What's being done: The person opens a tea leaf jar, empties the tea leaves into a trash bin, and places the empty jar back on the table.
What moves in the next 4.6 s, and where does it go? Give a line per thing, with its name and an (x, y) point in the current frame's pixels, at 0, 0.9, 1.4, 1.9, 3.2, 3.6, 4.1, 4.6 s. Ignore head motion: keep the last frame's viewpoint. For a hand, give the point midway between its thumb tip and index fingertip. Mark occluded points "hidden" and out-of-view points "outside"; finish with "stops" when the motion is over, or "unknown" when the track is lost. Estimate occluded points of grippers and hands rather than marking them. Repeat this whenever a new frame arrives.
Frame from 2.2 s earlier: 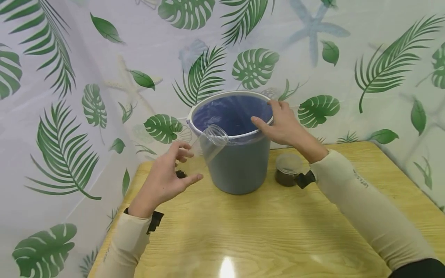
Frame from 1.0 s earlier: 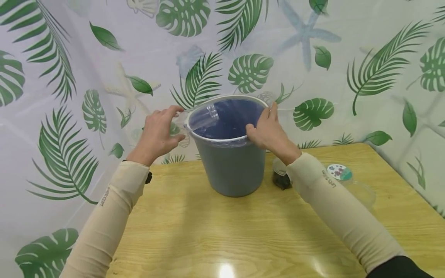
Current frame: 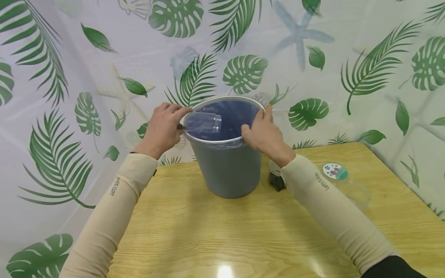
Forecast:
tall clear plastic jar: (195, 121) (198, 121) (196, 119) (197, 117) (197, 109) (200, 111) (190, 101) (191, 98)
left hand: (197, 122) (200, 118) (200, 115) (203, 111) (207, 108) (204, 108) (198, 109) (207, 112)
right hand: (260, 118) (260, 117) (260, 118) (260, 117) (258, 118) (257, 118) (255, 116) (261, 108)

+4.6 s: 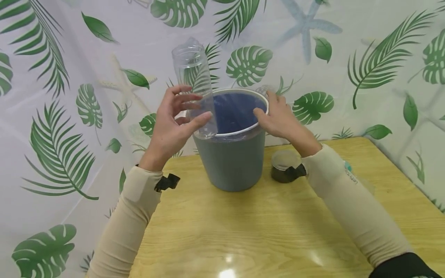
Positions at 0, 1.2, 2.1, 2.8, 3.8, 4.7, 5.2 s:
tall clear plastic jar: (195, 90) (274, 179) (316, 187) (310, 182) stops
short clear tea leaf jar: (284, 168) (284, 168) (284, 168) (284, 168) (277, 174) (278, 171) (269, 177)
left hand: (210, 105) (282, 175) (314, 184) (279, 195) (237, 190) (230, 193) (233, 190)
right hand: (266, 102) (302, 150) (331, 150) (309, 150) (275, 154) (277, 157) (269, 158)

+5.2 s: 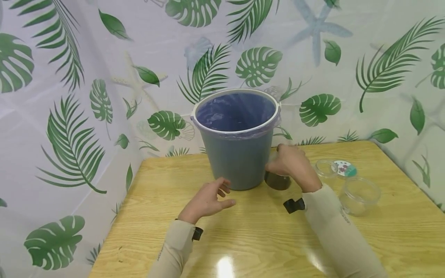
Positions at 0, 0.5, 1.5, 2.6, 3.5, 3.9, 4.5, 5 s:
short clear tea leaf jar: (279, 175) (255, 191) (240, 196) (242, 198) (240, 202) (239, 202) (237, 198) (231, 193)
clear round jar lid: hidden (260, 174) (250, 186) (253, 193) (262, 192) (275, 178) (272, 181) (277, 180)
left hand: (240, 189) (250, 190) (247, 194) (248, 196) (246, 201) (244, 199) (242, 197) (237, 192)
right hand: (276, 158) (258, 172) (247, 184) (256, 179) (263, 188) (276, 174) (277, 177) (277, 157)

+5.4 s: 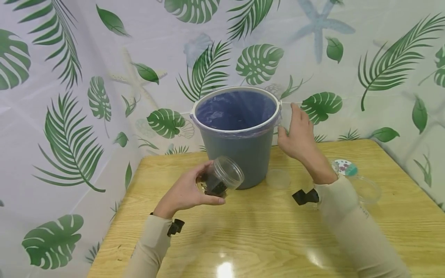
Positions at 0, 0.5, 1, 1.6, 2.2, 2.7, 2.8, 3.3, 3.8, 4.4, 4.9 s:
short clear tea leaf jar: (221, 177) (216, 142) (208, 110) (213, 105) (218, 109) (219, 109) (221, 109) (224, 109) (221, 106) (219, 103) (206, 98)
left hand: (230, 178) (218, 147) (215, 112) (214, 105) (222, 103) (225, 102) (225, 102) (232, 102) (232, 99) (229, 96) (210, 98)
right hand: (287, 117) (268, 111) (269, 114) (267, 117) stops

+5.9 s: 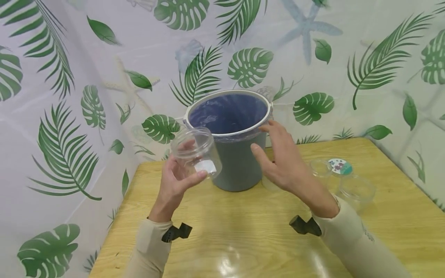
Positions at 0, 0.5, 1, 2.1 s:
short clear tea leaf jar: (197, 155) (228, 203) (245, 217) hidden
left hand: (210, 156) (239, 198) (252, 210) unknown
right hand: (261, 137) (261, 173) (270, 173) unknown

